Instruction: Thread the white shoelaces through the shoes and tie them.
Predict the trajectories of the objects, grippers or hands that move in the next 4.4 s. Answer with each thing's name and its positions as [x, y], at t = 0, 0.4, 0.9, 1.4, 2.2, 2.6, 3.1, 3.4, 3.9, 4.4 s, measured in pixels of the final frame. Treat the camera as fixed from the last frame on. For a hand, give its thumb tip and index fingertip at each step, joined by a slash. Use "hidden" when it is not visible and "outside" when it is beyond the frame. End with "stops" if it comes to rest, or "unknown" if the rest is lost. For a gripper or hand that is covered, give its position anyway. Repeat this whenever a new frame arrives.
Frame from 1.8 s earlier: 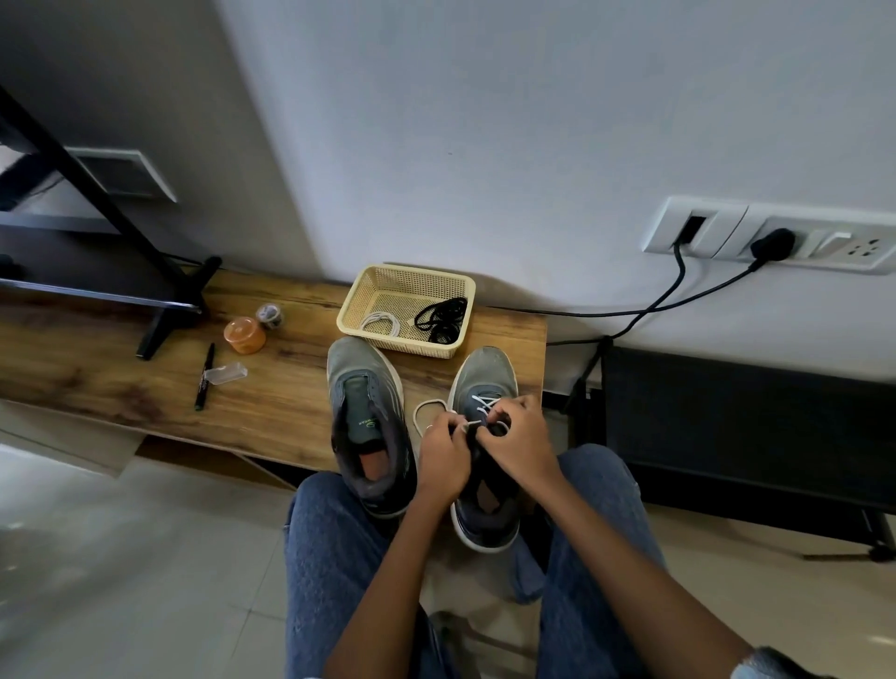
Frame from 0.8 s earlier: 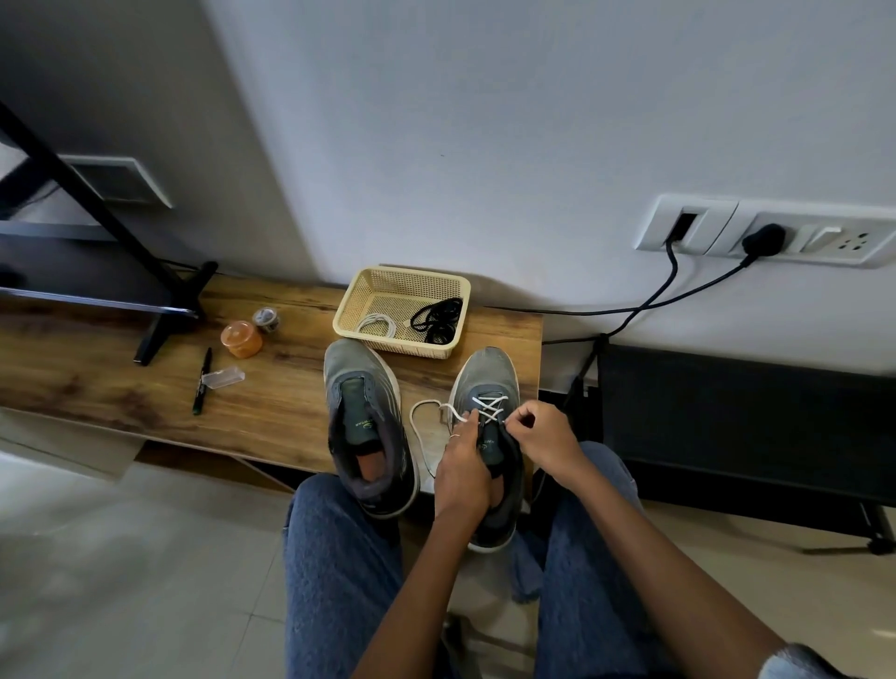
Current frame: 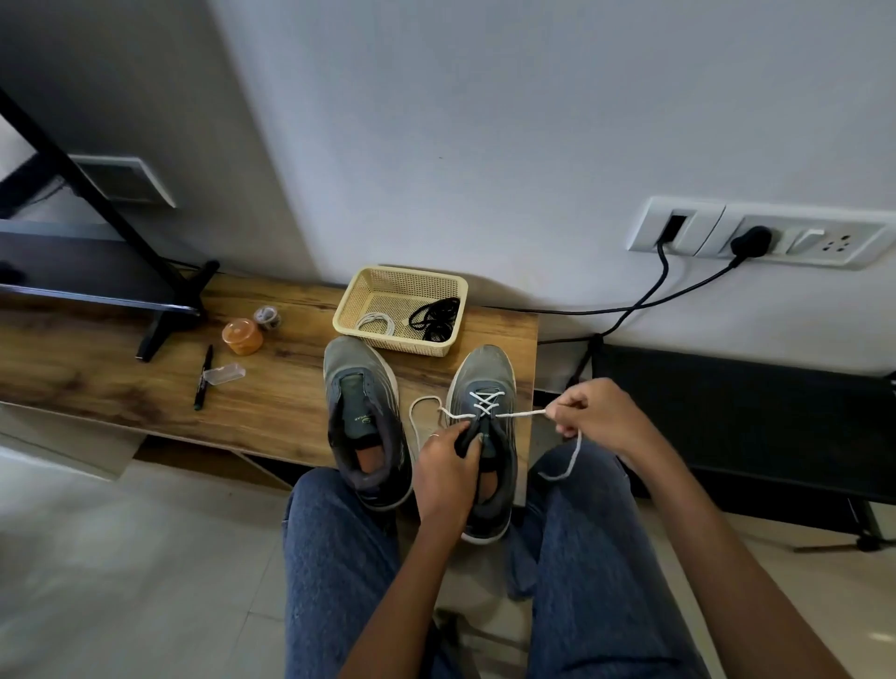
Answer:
white shoelace: [493, 410] [495, 412] [493, 413] [477, 399] [478, 404] stops
left hand: [476, 431]/[465, 416] [472, 430]/[466, 417] [469, 430]/[469, 417] [457, 425]/[461, 413] [453, 425]/[458, 420] [454, 424]/[460, 421] [453, 421]/[456, 419] [448, 422]/[459, 435] [457, 422]/[463, 422] [435, 420]/[447, 421]
right hand: [547, 411]/[545, 420] [594, 355]/[578, 353] [589, 318]/[566, 288] [477, 403]/[475, 400] [469, 419]/[467, 419] [469, 422]/[469, 422] [473, 422]/[472, 427] [470, 426]/[469, 424] [470, 424]/[466, 427] [491, 446]/[484, 433]

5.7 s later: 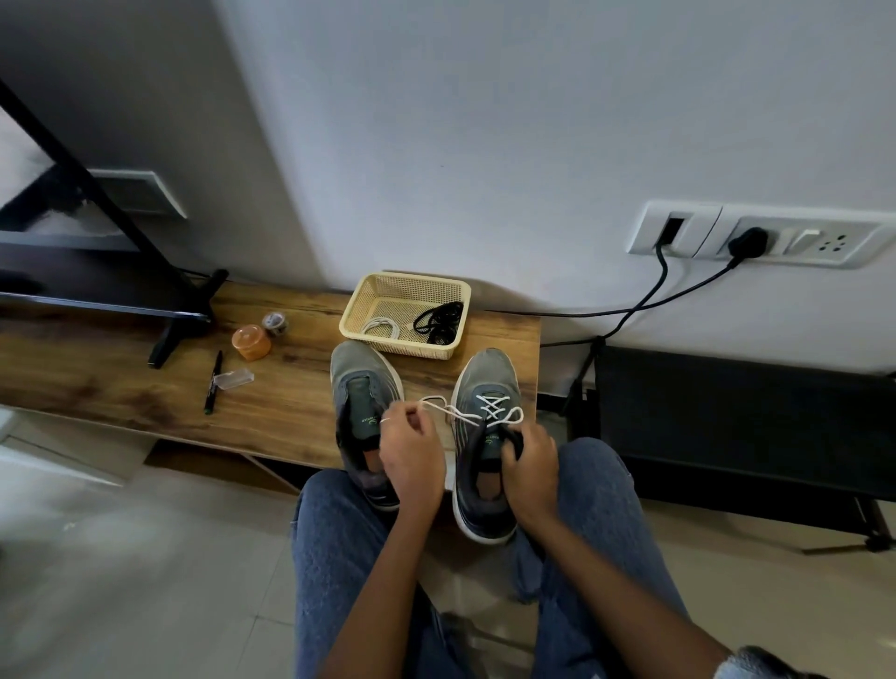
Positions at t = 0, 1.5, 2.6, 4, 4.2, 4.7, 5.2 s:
left hand: [420, 407]/[426, 412] [458, 420]/[458, 420] [455, 299]/[466, 303] [477, 430]/[479, 424] [495, 427]/[491, 421] [491, 427]/[490, 428] [494, 431]/[494, 433]

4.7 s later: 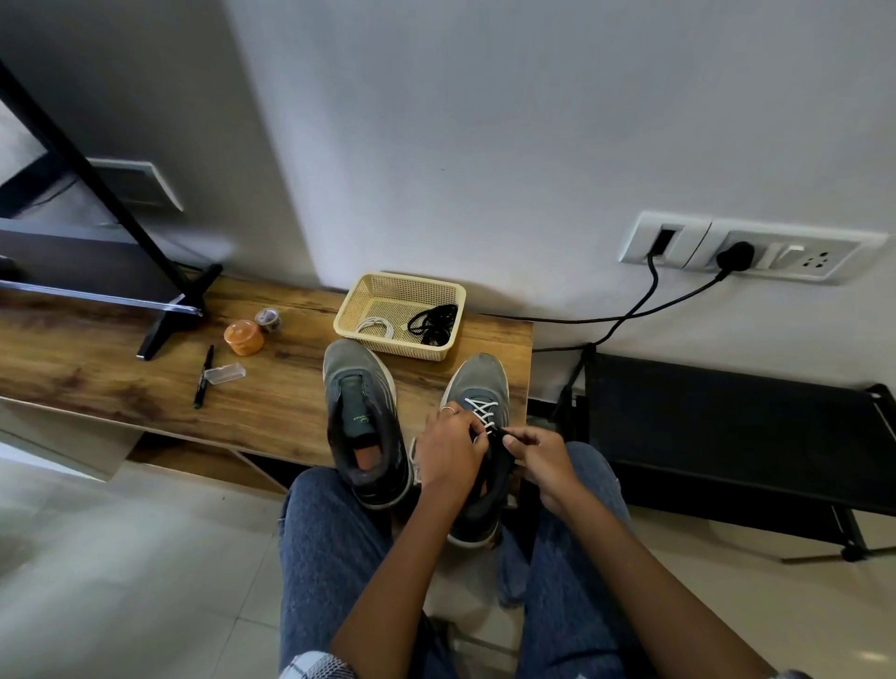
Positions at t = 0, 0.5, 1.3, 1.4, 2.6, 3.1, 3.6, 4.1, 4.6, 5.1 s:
left hand: [482, 427]/[481, 429] [486, 432]/[485, 434] [483, 428]/[483, 431] [485, 429]/[485, 431] [472, 448]/[456, 425] [472, 447]/[440, 416] [459, 440]/[454, 429] [456, 431]/[463, 432] [451, 426]/[455, 432] [453, 426]/[453, 431]
right hand: [506, 440]/[497, 432] [503, 440]/[494, 433] [505, 429]/[492, 434] [507, 430]/[493, 431] [552, 394]/[541, 394] [547, 395]/[536, 384] [524, 419]/[517, 425] [501, 430]/[495, 416] [515, 428]/[507, 432] [506, 422]/[510, 441]

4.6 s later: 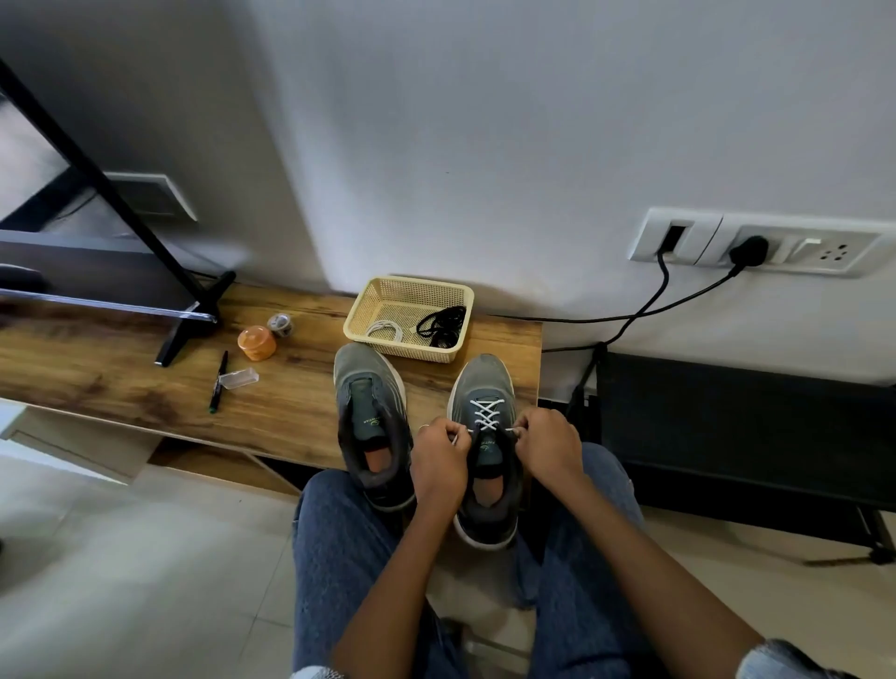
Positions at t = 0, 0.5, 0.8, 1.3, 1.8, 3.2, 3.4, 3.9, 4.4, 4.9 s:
left hand: [460, 428]/[463, 434] [462, 428]/[462, 434] [485, 441]/[475, 426] [472, 448]/[467, 417] [470, 456]/[470, 403] [465, 452]/[461, 410] [461, 453]/[462, 410] [466, 455]/[464, 414] [468, 454]/[466, 417] [471, 456]/[465, 422]
right hand: [524, 430]/[516, 434] [515, 424]/[519, 443] [498, 433]/[504, 433] [500, 405]/[496, 412] [490, 410]/[497, 423] [479, 413]/[485, 417] [479, 410]/[487, 415] [489, 411]/[487, 414] [481, 415]/[477, 418] [472, 420]/[478, 424]

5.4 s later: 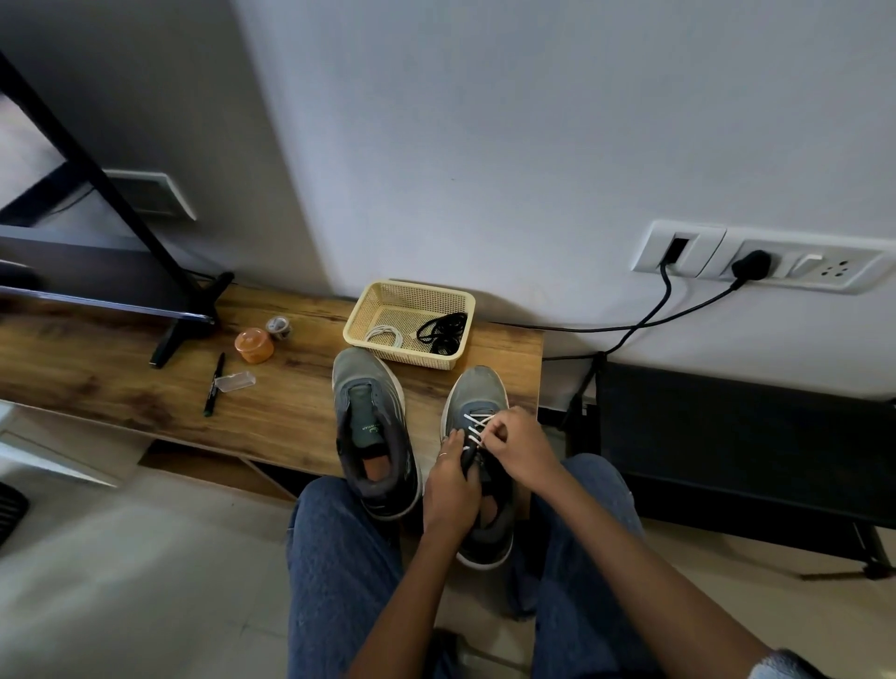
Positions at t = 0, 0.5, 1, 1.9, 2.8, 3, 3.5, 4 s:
white shoelace: [476, 430] [481, 432] [482, 435] [487, 440] [484, 441] [490, 442] [485, 454] [482, 452]
left hand: [471, 459]/[461, 429] [455, 446]/[458, 448] [454, 451]/[454, 456] [451, 411]/[466, 431] [468, 418]/[490, 394] [502, 457]/[517, 451] [490, 491]/[486, 493] [492, 508]/[489, 517]
right hand: [487, 436]/[486, 449] [500, 441]/[504, 452] [507, 449]/[513, 459] [551, 418]/[538, 416] [495, 429]/[487, 423] [498, 423]/[486, 418] [501, 457]/[495, 455] [489, 476]/[480, 476]

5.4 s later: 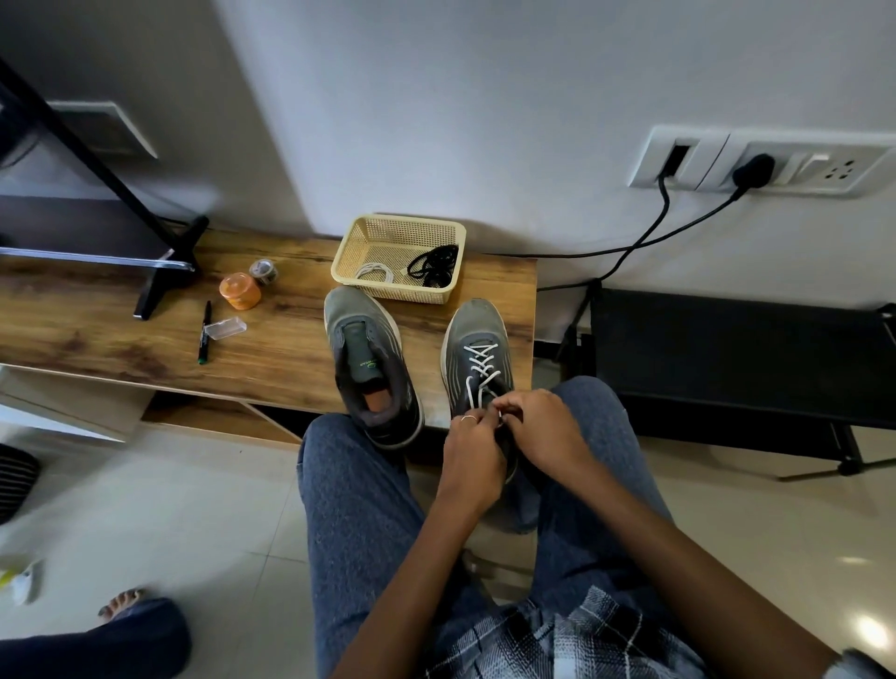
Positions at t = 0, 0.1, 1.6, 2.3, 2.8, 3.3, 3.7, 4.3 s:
grey sneaker: [479, 392] [479, 392] [481, 390] [473, 396] [418, 403] [372, 376] stops
grey sneaker: [371, 367] [371, 367] [371, 367] [366, 360] [329, 335] [352, 324] [477, 332] [486, 374]
left hand: [486, 441]/[497, 413] [477, 433]/[490, 404] [450, 402]/[450, 382] [397, 409]/[387, 410] [358, 402]/[351, 400] [389, 397]/[381, 390] [494, 431]/[494, 409] [443, 407]/[397, 378]
right hand: [505, 413]/[488, 401] [504, 411]/[488, 404] [508, 401]/[518, 381] [505, 408]/[501, 389] [445, 407]/[441, 388] [421, 368]/[425, 382] [480, 344]/[499, 334] [512, 384]/[510, 363]

